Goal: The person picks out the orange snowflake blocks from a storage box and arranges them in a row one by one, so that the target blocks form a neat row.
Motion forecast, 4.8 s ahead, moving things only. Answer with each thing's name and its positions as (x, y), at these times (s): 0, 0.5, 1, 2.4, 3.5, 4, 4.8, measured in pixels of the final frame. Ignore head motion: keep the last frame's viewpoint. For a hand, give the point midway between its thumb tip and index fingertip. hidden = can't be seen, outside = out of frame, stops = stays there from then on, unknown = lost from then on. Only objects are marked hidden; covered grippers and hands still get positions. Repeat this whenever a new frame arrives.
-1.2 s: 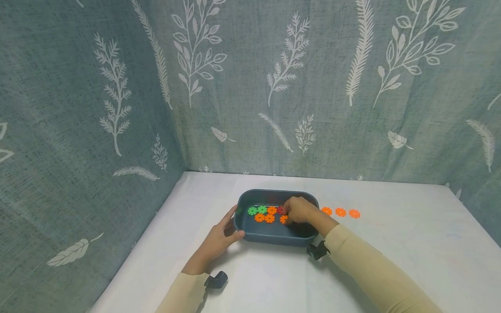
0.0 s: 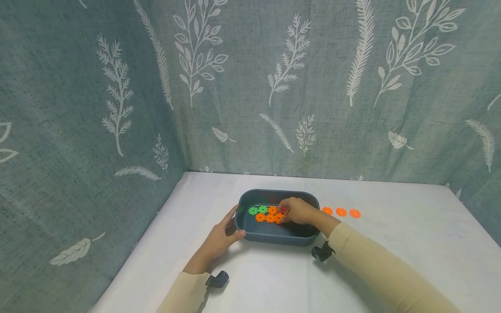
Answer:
orange snowflake block: (279, 218) (280, 216) (291, 211) (328, 203) (353, 208) (363, 209) (369, 212)
right hand: (273, 217) (275, 214) (284, 210) (322, 203) (346, 205) (356, 207) (363, 211)

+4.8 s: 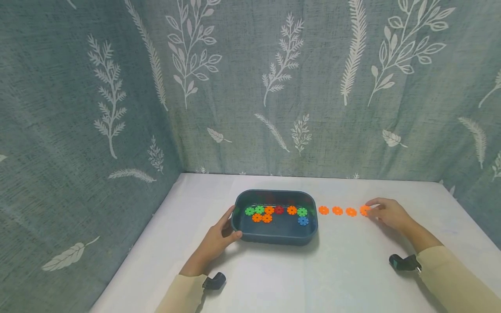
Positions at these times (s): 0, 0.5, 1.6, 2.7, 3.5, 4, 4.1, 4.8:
right hand: (359, 209) (360, 211) (360, 213) (331, 200) (297, 193) (282, 197) (280, 199) (273, 200)

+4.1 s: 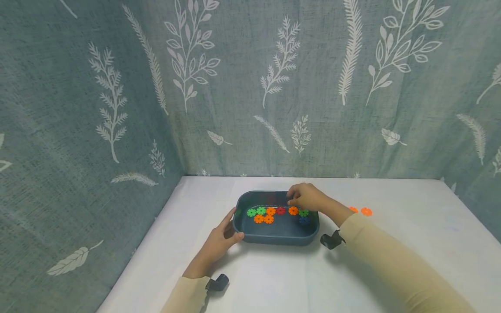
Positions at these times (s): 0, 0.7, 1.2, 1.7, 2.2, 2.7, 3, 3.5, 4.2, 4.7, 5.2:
orange snowflake block: (294, 210) (292, 212) (287, 217) (286, 219) (285, 219) (283, 218) (280, 217) (283, 213) (296, 205) (306, 201) (319, 202)
right hand: (281, 199) (274, 201) (269, 205) (278, 214) (280, 220) (277, 219) (274, 216) (277, 212) (289, 204) (300, 202) (313, 201)

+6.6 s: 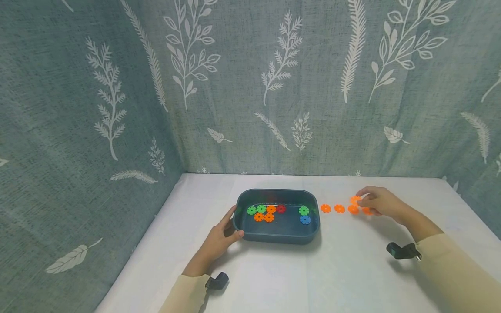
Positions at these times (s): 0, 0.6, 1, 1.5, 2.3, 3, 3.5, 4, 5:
orange snowflake block: (355, 201) (372, 204) (378, 206) (382, 207) (382, 209) stops
right hand: (349, 200) (365, 203) (370, 204) (375, 206) (377, 208) (377, 211) (377, 211) (377, 211) (368, 206)

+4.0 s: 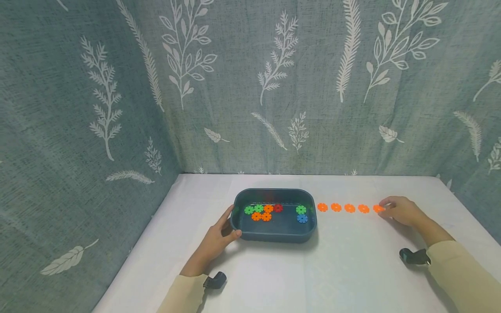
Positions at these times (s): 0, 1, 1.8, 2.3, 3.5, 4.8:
right hand: (372, 210) (364, 204) (341, 199) (322, 194) (282, 194) (260, 211)

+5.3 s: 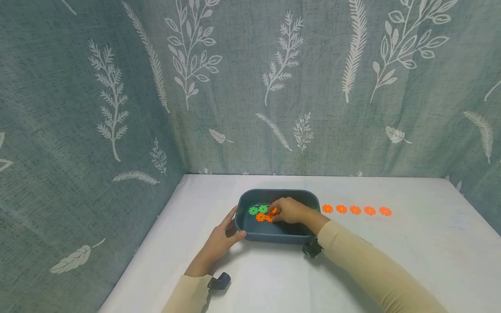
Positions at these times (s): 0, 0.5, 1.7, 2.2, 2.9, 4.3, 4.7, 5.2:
orange snowflake block: (270, 218) (271, 218) (274, 218) (274, 216) (278, 214) (311, 205) (321, 204) (335, 203)
right hand: (263, 216) (263, 218) (267, 219) (267, 215) (272, 213) (304, 203) (314, 202) (328, 201)

